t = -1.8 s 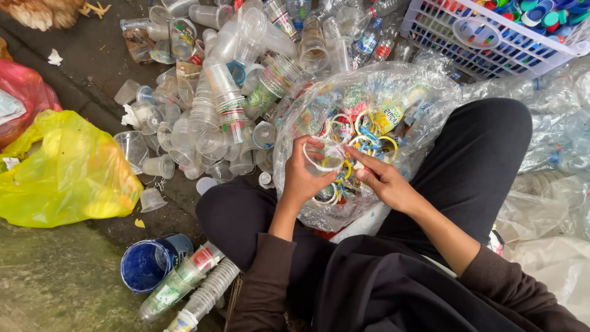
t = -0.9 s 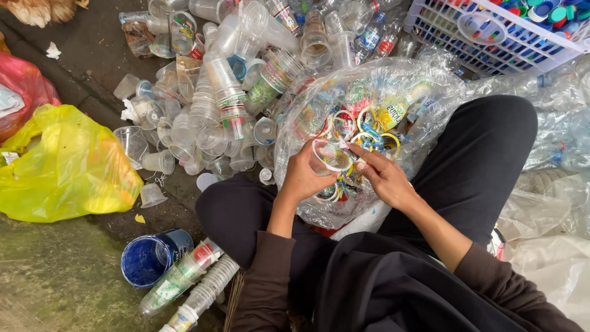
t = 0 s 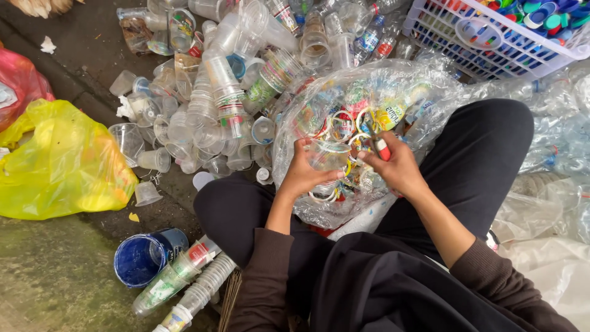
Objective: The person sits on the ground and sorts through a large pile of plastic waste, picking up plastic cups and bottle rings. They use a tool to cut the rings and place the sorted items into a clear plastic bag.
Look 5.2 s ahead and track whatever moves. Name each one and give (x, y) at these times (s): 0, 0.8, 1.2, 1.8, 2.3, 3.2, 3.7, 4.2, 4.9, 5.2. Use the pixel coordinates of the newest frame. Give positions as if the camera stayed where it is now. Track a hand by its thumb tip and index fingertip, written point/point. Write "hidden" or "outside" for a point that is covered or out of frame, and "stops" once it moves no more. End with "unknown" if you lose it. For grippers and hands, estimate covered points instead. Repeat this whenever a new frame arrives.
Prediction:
clear plastic cup: (327, 159) (335, 156) (342, 170) (341, 170) (344, 169) (344, 170) (346, 171) (343, 175) (339, 171) (340, 176)
red and white utility knife: (380, 144) (377, 145) (378, 151) (377, 171) (389, 172) (381, 169) (390, 167) (377, 170) stops
left hand: (340, 174)/(310, 141) (353, 168)/(336, 130) (328, 154)/(329, 154) (331, 161)/(332, 160) (329, 166)/(329, 166) (334, 167)/(334, 170) (333, 168)/(333, 170) (336, 170)/(332, 172) (338, 164)/(336, 165) (333, 166)/(332, 172)
right hand: (358, 159)/(368, 149) (355, 161)/(358, 157) (365, 148)/(372, 136) (346, 172)/(359, 158) (358, 163)/(368, 153) (353, 168)/(364, 157) (361, 165)/(371, 153) (348, 174)/(359, 161) stops

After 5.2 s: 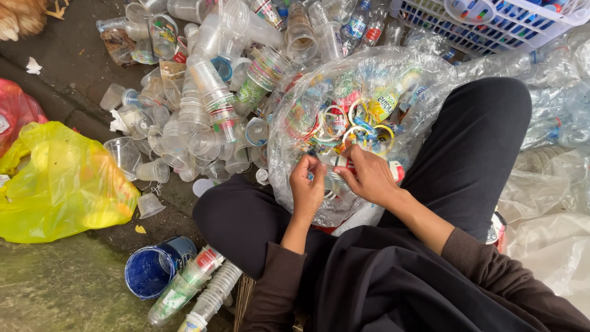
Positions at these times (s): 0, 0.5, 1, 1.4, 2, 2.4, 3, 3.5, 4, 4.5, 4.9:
clear plastic cup: (332, 173) (330, 175) (333, 169) (334, 174) (334, 173) (334, 177) (334, 171) (336, 181) (330, 163) (332, 161) (319, 161)
red and white utility knife: (367, 166) (384, 157) (369, 163) (387, 157) (368, 165) (374, 161) (368, 165) (392, 152) (369, 165) (376, 160) (363, 166)
left hand: (324, 164)/(323, 170) (316, 163)/(314, 172) (327, 163)/(325, 166) (320, 163)/(318, 169) (328, 165)/(327, 174) (324, 165)/(324, 165) (327, 165)/(321, 172) (324, 170)/(316, 187) (330, 168)/(331, 168) (327, 168)/(328, 165) (324, 171)/(326, 175)
right hand: (338, 169)/(347, 156) (361, 146)/(366, 147) (340, 167)/(350, 153) (358, 154)/(366, 143) (341, 169)/(349, 155) (352, 153)/(355, 151) (342, 170)/(347, 154) (367, 148)/(371, 138) (340, 170)/(346, 157) (352, 155)/(353, 148) (337, 175)/(341, 159)

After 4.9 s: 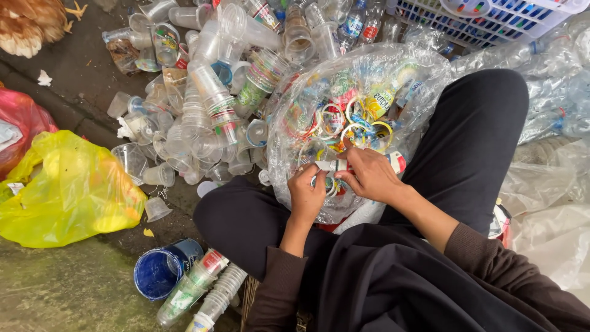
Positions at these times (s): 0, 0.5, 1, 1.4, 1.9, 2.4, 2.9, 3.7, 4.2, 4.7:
clear plastic cup: (319, 160) (308, 162) (307, 159) (309, 161) (311, 163) (313, 170) (319, 178) (318, 182) (319, 188) (323, 193)
red and white utility knife: (363, 164) (388, 154) (370, 174) (368, 174) (374, 165) (365, 173) (372, 172) (358, 172) (349, 173) (352, 173)
left hand: (324, 170)/(326, 174) (322, 171)/(322, 169) (322, 168)/(321, 170) (324, 171)/(322, 175) (324, 171)/(321, 176) (340, 185)/(321, 157) (337, 202)/(329, 168) (333, 206)/(328, 173) (331, 204)/(331, 172) (335, 211)/(336, 183)
right hand: (337, 174)/(341, 157) (360, 146)/(361, 137) (342, 173)/(345, 164) (337, 169)/(342, 162) (337, 164)/(338, 142) (345, 169)/(329, 148) (349, 175)/(339, 162) (351, 178)/(336, 166) (353, 176)/(334, 165) (345, 179)/(335, 171)

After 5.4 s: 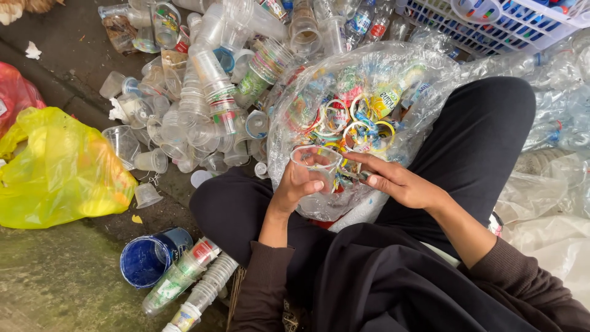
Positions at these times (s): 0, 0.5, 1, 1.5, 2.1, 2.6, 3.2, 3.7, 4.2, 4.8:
clear plastic cup: (314, 168) (326, 171) (327, 159) (318, 153) (322, 161) (318, 154) (323, 155) (320, 157) (317, 159) (316, 155)
red and white utility knife: (371, 176) (369, 170) (386, 176) (381, 183) (374, 144) (376, 179) (376, 174) (384, 169) (377, 181) (362, 167)
left hand: (320, 186)/(315, 152) (328, 195)/(326, 153) (333, 173)/(324, 140) (332, 157)/(335, 159) (333, 169)/(337, 169) (329, 163)/(329, 166) (338, 166)/(339, 169) (331, 166)/(332, 167) (326, 160)/(332, 169) (323, 165)/(333, 161)
right hand: (371, 177)/(348, 155) (369, 172)/(347, 154) (356, 161)/(344, 144) (347, 167)/(345, 143) (365, 143)/(355, 127) (342, 175)/(341, 162) (338, 167)/(343, 153) (344, 162)/(339, 141) (342, 171)/(337, 149) (349, 161)/(339, 148)

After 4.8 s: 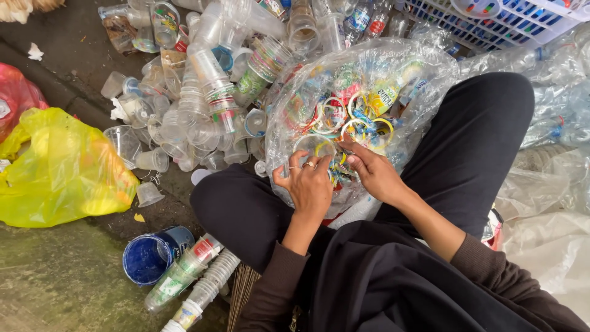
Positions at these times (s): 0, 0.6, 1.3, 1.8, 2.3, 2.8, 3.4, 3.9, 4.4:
clear plastic cup: (314, 152) (311, 150) (320, 152) (313, 155) (328, 161) (315, 153) (324, 158) (327, 155) (320, 156)
red and white utility knife: (361, 163) (370, 177) (381, 172) (374, 178) (387, 167) (374, 174) (377, 172) (381, 172) (377, 177)
left hand: (322, 162)/(332, 157) (323, 156)/(327, 160) (329, 157)/(335, 161) (323, 162)/(326, 163) (336, 170)/(343, 176) (317, 162)/(327, 160) (331, 170)/(330, 163) (332, 162)/(341, 162) (325, 161)/(335, 162)
right hand: (348, 157)/(338, 144) (341, 169)/(337, 165) (343, 162)/(339, 138) (337, 170)/(331, 148) (353, 152)/(346, 138) (339, 169)/(335, 149) (344, 159)/(336, 142) (346, 159)/(338, 139) (341, 165)/(337, 144)

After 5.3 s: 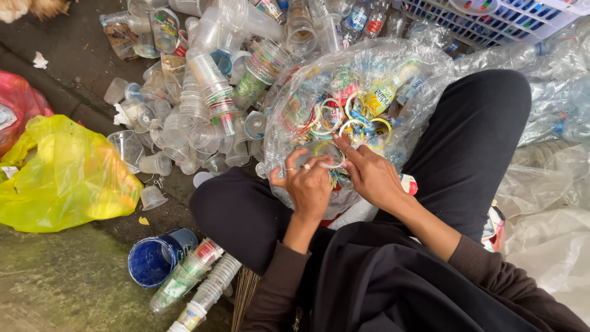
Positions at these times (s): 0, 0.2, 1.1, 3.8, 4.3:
left hand: (327, 158)/(334, 165) (327, 161)/(335, 166) (332, 163)/(332, 169) (266, 131)/(269, 131) (265, 129)/(268, 130)

